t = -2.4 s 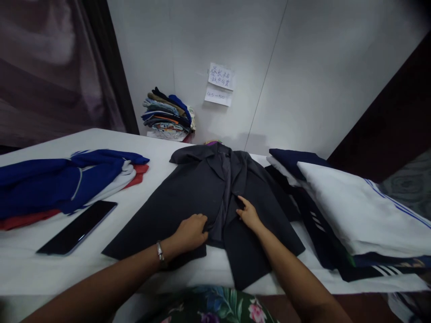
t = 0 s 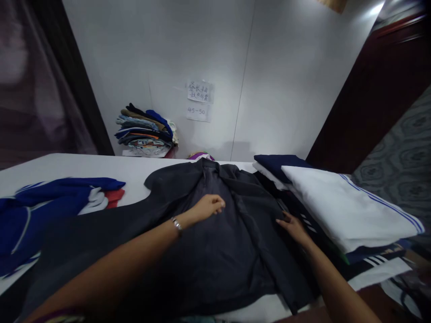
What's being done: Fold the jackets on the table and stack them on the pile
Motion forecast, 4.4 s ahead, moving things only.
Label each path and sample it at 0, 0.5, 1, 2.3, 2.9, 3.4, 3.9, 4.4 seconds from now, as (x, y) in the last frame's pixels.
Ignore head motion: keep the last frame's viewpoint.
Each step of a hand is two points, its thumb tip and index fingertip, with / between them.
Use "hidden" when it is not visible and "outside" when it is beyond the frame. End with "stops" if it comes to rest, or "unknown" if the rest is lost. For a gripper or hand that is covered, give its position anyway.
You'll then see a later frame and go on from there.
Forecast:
dark gray suit jacket: (209, 235) (226, 217) (214, 213) (213, 218) (201, 235) (187, 238) (184, 238) (194, 237)
right hand: (276, 219)/(275, 212) (260, 244)/(250, 231) (209, 259)/(200, 236) (205, 257)/(199, 234) (253, 227)/(252, 216) (205, 245)/(201, 226) (183, 242)/(186, 225) (182, 241)/(187, 221)

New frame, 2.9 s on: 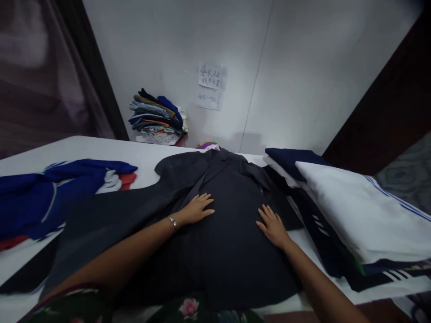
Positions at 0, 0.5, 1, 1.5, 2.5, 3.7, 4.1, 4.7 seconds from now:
dark gray suit jacket: (205, 224) (192, 226) (190, 225) (199, 225) (218, 226) (202, 207) (201, 206) (204, 214)
left hand: (213, 211)/(214, 200) (148, 205)/(140, 197) (137, 202)/(135, 191) unknown
right hand: (258, 222)/(258, 210) (209, 234)/(206, 215) (188, 229)/(191, 212) (187, 228)/(193, 209) (228, 203)/(229, 197) (213, 169)/(214, 172) (211, 166)/(213, 167) (223, 187)/(227, 183)

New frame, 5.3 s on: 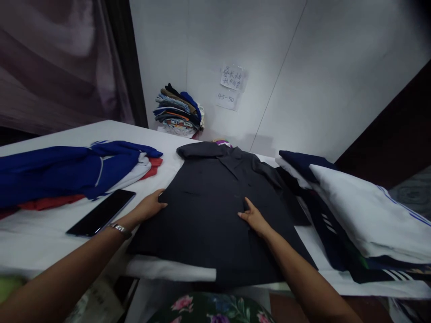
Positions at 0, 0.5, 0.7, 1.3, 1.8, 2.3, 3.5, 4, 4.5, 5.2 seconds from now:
left hand: (166, 204)/(166, 189) (201, 244)/(201, 215) (205, 230)/(206, 209) (188, 218)/(190, 215) (227, 221)/(226, 220) unknown
right hand: (237, 212)/(245, 198) (232, 229)/(237, 201) (219, 223)/(226, 190) (232, 186)/(232, 186) (224, 162)/(227, 165) (231, 154)/(234, 156) (240, 208)/(238, 198) (283, 231)/(282, 221) (276, 229)/(273, 219) (216, 174)/(219, 166)

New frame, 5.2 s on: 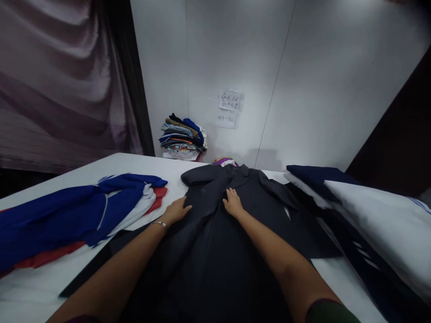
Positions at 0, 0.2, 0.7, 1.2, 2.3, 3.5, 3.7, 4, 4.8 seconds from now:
dark gray suit jacket: (222, 235) (223, 231) (226, 227) (242, 234) (241, 236) (223, 233) (227, 232) (231, 231) (233, 237)
left hand: (190, 206)/(187, 198) (192, 204)/(187, 196) (204, 182)/(202, 181) (250, 222)/(246, 212) (222, 252)/(220, 247) (184, 215)/(176, 220) (182, 226)/(171, 223) (175, 244)/(163, 237) (170, 250)/(163, 236)
right hand: (224, 199)/(226, 190) (223, 200)/(225, 191) (222, 201)/(223, 194) (242, 212)/(240, 206) (258, 219)/(255, 208) (242, 197)/(245, 190) (243, 204)/(247, 192) (252, 220)/(258, 206) (263, 281)/(255, 268)

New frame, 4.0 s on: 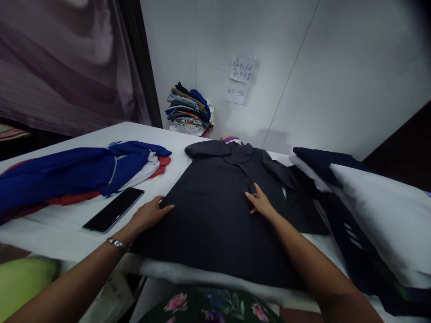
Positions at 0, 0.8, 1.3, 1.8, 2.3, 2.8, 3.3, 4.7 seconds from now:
dark gray suit jacket: (224, 199) (225, 204) (219, 203) (227, 188) (232, 184) (233, 182) (232, 180) (232, 196)
left hand: (173, 204)/(164, 197) (169, 208)/(164, 196) (176, 195)/(174, 188) (231, 158)/(230, 160) (235, 149)/(231, 150) (236, 153)/(237, 152) (236, 161)/(235, 155) unknown
right hand: (246, 193)/(254, 182) (247, 242)/(242, 232) (224, 211)/(223, 194) (221, 203)/(225, 191) (221, 205)/(224, 192) (220, 204)/(224, 191) (222, 201)/(225, 190) (289, 196)/(297, 190)

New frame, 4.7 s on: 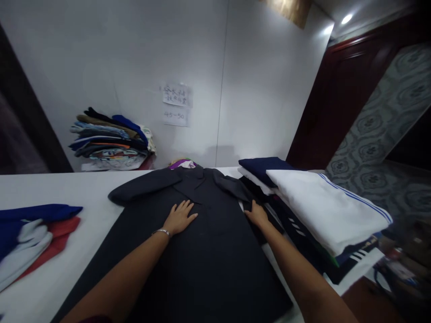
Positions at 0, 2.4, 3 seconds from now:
dark gray suit jacket: (192, 235) (166, 260) (163, 260)
right hand: (248, 210)/(253, 202) (183, 306)/(185, 273) (212, 196)/(210, 198)

